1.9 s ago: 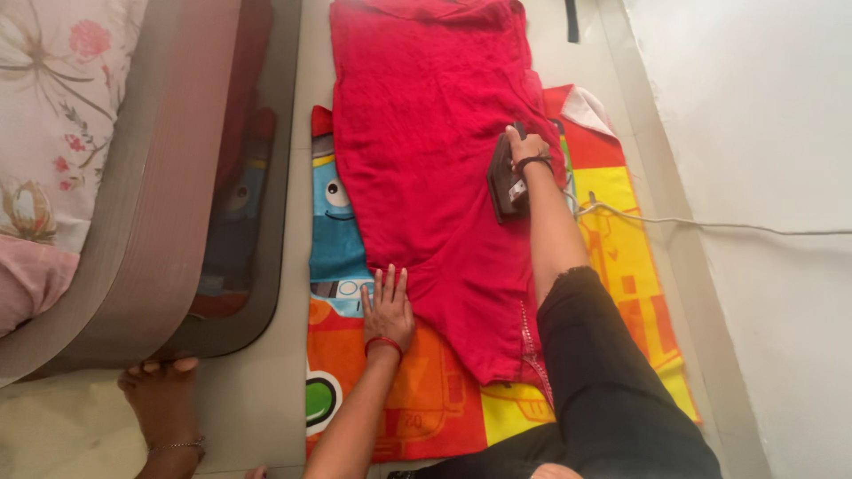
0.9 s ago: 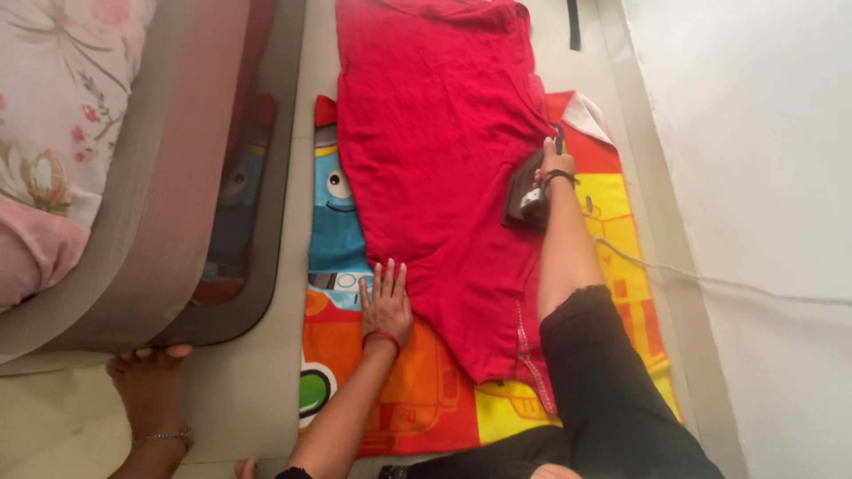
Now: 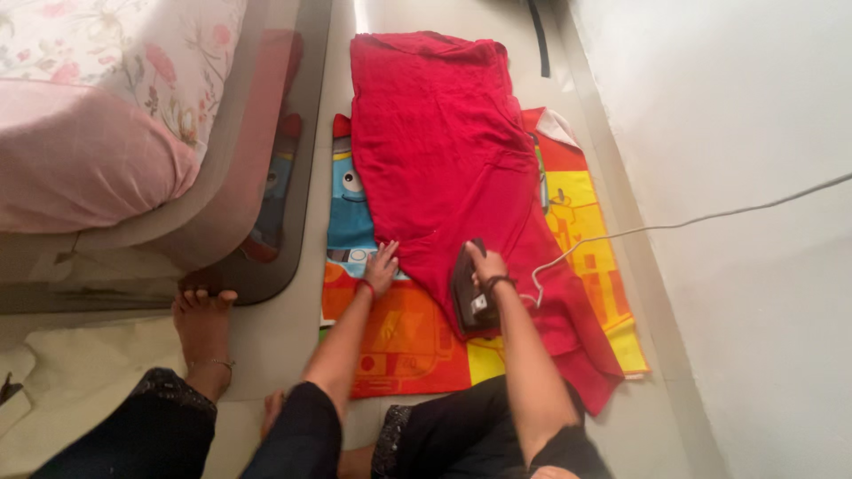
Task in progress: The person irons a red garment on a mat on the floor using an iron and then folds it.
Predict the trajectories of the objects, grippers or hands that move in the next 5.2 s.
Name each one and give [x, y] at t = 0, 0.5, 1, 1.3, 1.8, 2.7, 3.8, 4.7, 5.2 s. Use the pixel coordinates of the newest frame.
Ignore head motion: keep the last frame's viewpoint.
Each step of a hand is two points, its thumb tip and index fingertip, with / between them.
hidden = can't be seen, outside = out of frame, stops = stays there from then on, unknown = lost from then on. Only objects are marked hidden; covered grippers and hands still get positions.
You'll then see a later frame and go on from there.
black clothes iron: [473, 290] [501, 260] [547, 237] [555, 243] [569, 229] [584, 211] [533, 203] [506, 267] [495, 230]
red embroidered tunic: [450, 200] [436, 200] [438, 198] [440, 224] [443, 220] [434, 243] [432, 253] [437, 260] [418, 250]
left hand: [402, 256]/[403, 235] [432, 241]/[436, 233] [459, 258]/[461, 249] [322, 359]/[338, 351] [434, 370]/[427, 341] [407, 391]/[408, 393] [523, 349]/[536, 335] [346, 328]/[334, 323] [324, 272]/[309, 266]
right hand: [469, 243]/[474, 265] [507, 222]/[508, 242] [562, 206]/[558, 223] [570, 209]/[567, 226] [592, 215]/[584, 225] [614, 216]/[602, 215] [551, 195]/[548, 198] [503, 238]/[510, 251] [495, 201]/[505, 207]

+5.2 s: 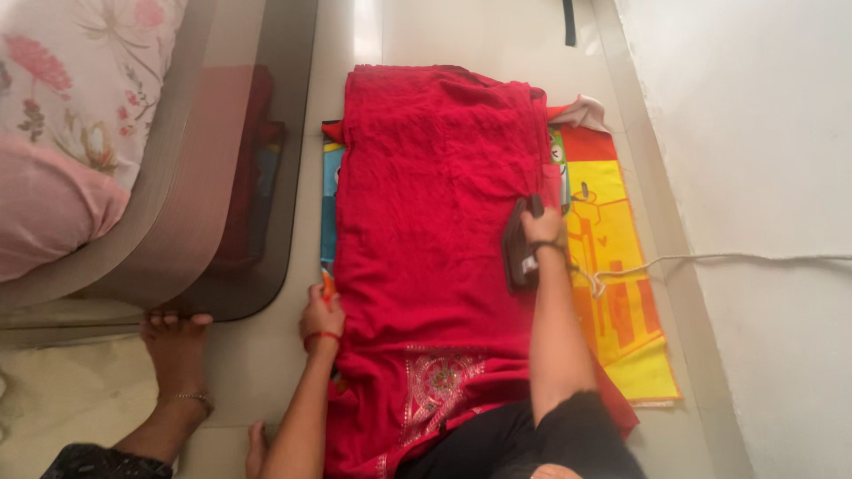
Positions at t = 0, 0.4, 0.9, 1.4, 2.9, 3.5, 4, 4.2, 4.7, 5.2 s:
black clothes iron: [523, 243] [535, 199] [518, 269] [492, 276] [449, 275] [455, 179] [431, 269] [424, 305] [396, 233] [408, 196]
red embroidered tunic: [437, 266] [447, 264] [443, 275] [441, 280] [441, 252] [440, 258] [452, 254] [452, 260] [439, 258] [438, 255]
left hand: [334, 294]/[319, 287] [319, 302]/[306, 294] [347, 328]/[333, 320] [361, 297]/[351, 280] [341, 224]/[328, 209] [344, 211]/[335, 211] [352, 203]/[347, 206] [350, 220]/[351, 219] [328, 259]/[330, 264] [331, 267]/[326, 270]
right hand: [523, 211]/[535, 216] [535, 169]/[540, 177] [507, 243]/[517, 241] [483, 267]/[483, 257] [447, 273]/[447, 263] [450, 168]/[452, 162] [428, 268]/[425, 262] [422, 310]/[420, 309] [385, 224]/[392, 224] [400, 180]/[405, 176]

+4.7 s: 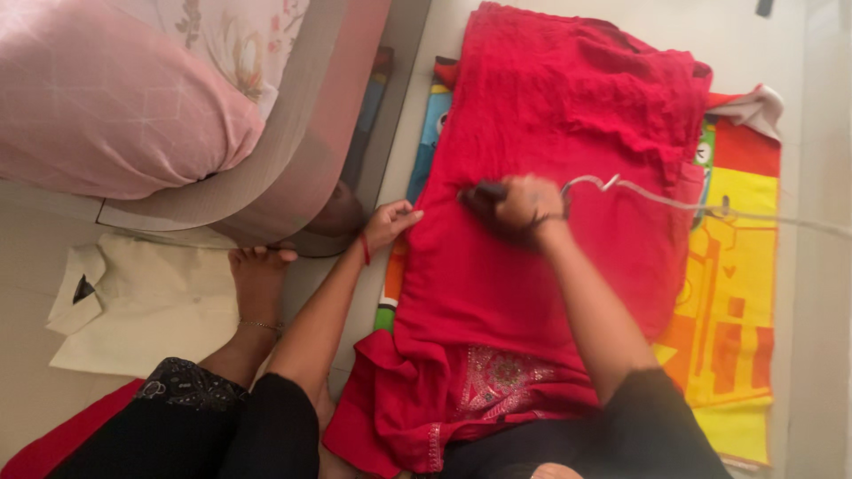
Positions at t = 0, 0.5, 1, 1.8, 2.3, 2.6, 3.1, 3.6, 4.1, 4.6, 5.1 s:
black clothes iron: [506, 208] [520, 163] [472, 274] [466, 203] [449, 241] [451, 208] [457, 241] [585, 262] [647, 297] [671, 303] outside
left hand: [418, 215]/[420, 220] [421, 225]/[415, 226] [408, 225]/[399, 230] [404, 236]/[397, 225] [399, 238]/[391, 230] [395, 249]/[387, 240] [382, 247]/[376, 239] [495, 286]/[497, 274] [527, 322]/[525, 284] [530, 354]/[534, 314] [513, 320]/[523, 313]
right hand: [497, 196]/[503, 195] [522, 145]/[526, 140] [472, 261]/[472, 248] [465, 189]/[466, 182] [446, 229]/[450, 222] [445, 195]/[448, 188] [448, 229]/[455, 223] [557, 226]/[570, 228] [632, 254]/[641, 252] [653, 257]/[657, 252] [805, 265]/[836, 265]

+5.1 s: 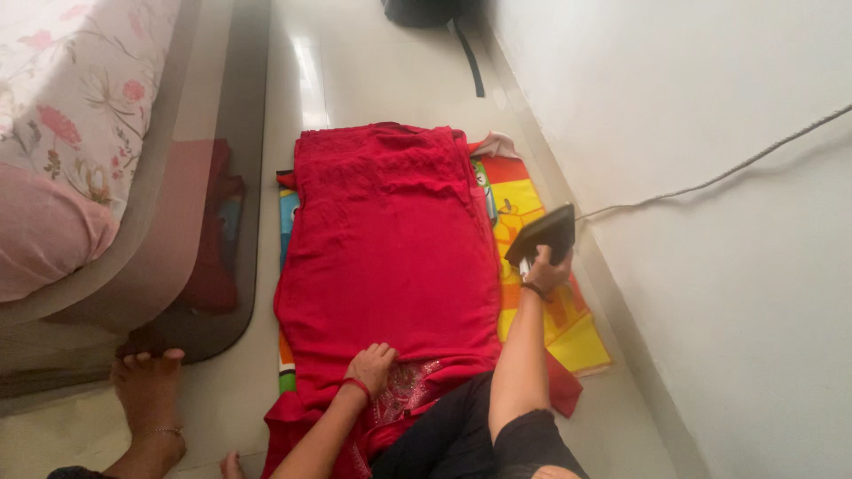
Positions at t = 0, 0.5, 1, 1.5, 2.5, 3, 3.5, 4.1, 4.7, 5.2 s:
black clothes iron: [541, 238] [536, 271] [510, 277] stops
red embroidered tunic: [386, 290] [383, 305] [375, 307] [351, 335] [353, 307] [351, 253] [351, 253] [339, 274] [348, 273] [345, 257]
colorful cartoon bus mat: [426, 269] [426, 269] [426, 269] [426, 269] [426, 269] [417, 272] [416, 247] stops
left hand: [387, 365]/[392, 356] [377, 377]/[387, 361] [376, 393]/[380, 369] [330, 388]/[333, 371] [316, 231]/[285, 206] [270, 148]/[302, 157] [360, 209]/[362, 192] [405, 206]/[400, 206] [417, 220]/[415, 210] [445, 210]/[460, 190]
right hand: [542, 242]/[559, 236] [531, 268]/[547, 267] [461, 309]/[492, 297] [403, 376]/[407, 377] [393, 340]/[403, 320] [391, 332]/[399, 316] [395, 315]/[401, 306] [403, 346]/[416, 344] [394, 347]/[404, 327] [383, 377]/[396, 361]

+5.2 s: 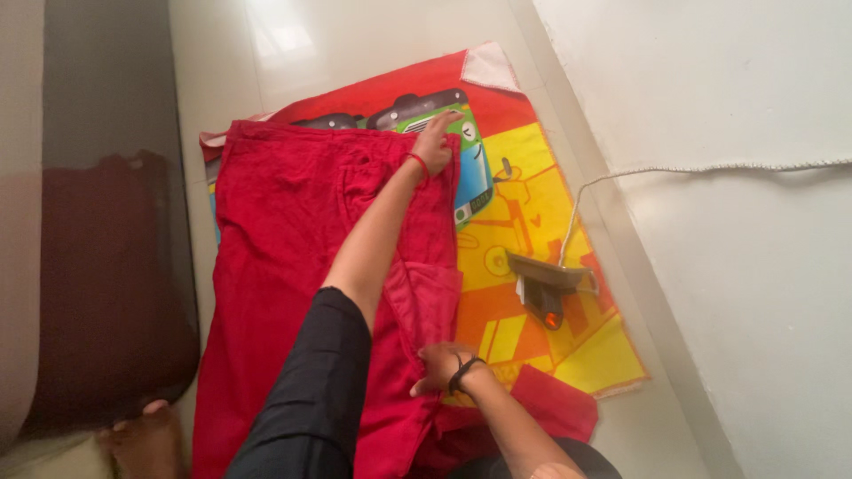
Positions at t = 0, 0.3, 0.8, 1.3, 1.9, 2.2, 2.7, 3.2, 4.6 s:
red embroidered tunic: [326, 295] [334, 313] [334, 328] [342, 326] [327, 316] [327, 327] stops
left hand: [446, 147]/[461, 117] [359, 144]/[352, 144] [325, 173]/[318, 173] [240, 120]/[218, 95] [401, 221]/[399, 225] [430, 282]/[434, 269] [369, 254]/[368, 257] [337, 213]/[342, 200] [323, 265]/[323, 265]
right hand: [414, 393]/[425, 362] [411, 381]/[426, 377] [398, 395]/[418, 384] [384, 435]/[399, 416] [399, 416]/[410, 401] [399, 421]/[411, 402] [403, 428]/[406, 411] [397, 422]/[410, 408] [391, 423]/[421, 407]

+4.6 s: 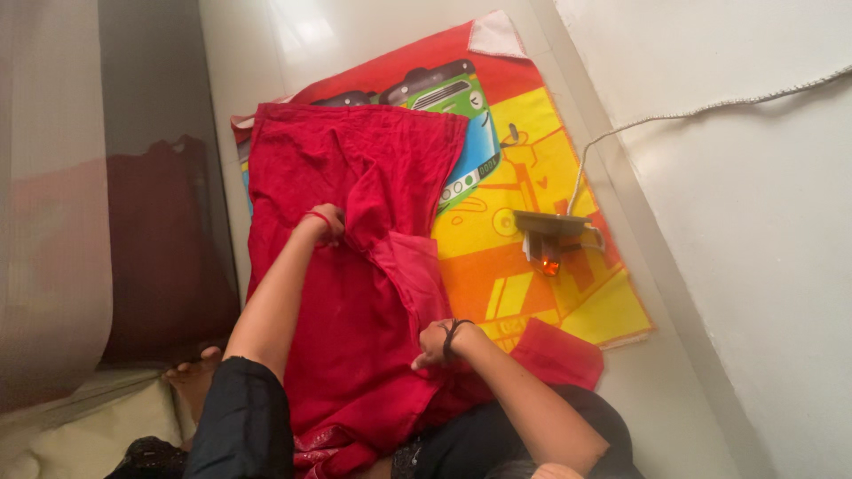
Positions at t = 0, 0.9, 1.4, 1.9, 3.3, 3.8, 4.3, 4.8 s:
red embroidered tunic: [349, 286] [329, 255] [347, 271] [354, 271] [346, 269] stops
left hand: [342, 232]/[343, 232] [460, 117]/[446, 113] [337, 61]/[332, 73] [303, 26]/[299, 41] [394, 264]/[387, 267] stops
right hand: [409, 369]/[438, 358] [412, 376]/[427, 365] [411, 377]/[425, 362] [398, 345]/[418, 351] [455, 282]/[465, 282] [451, 277]/[465, 278] [452, 257]/[461, 261] [452, 255]/[461, 256]

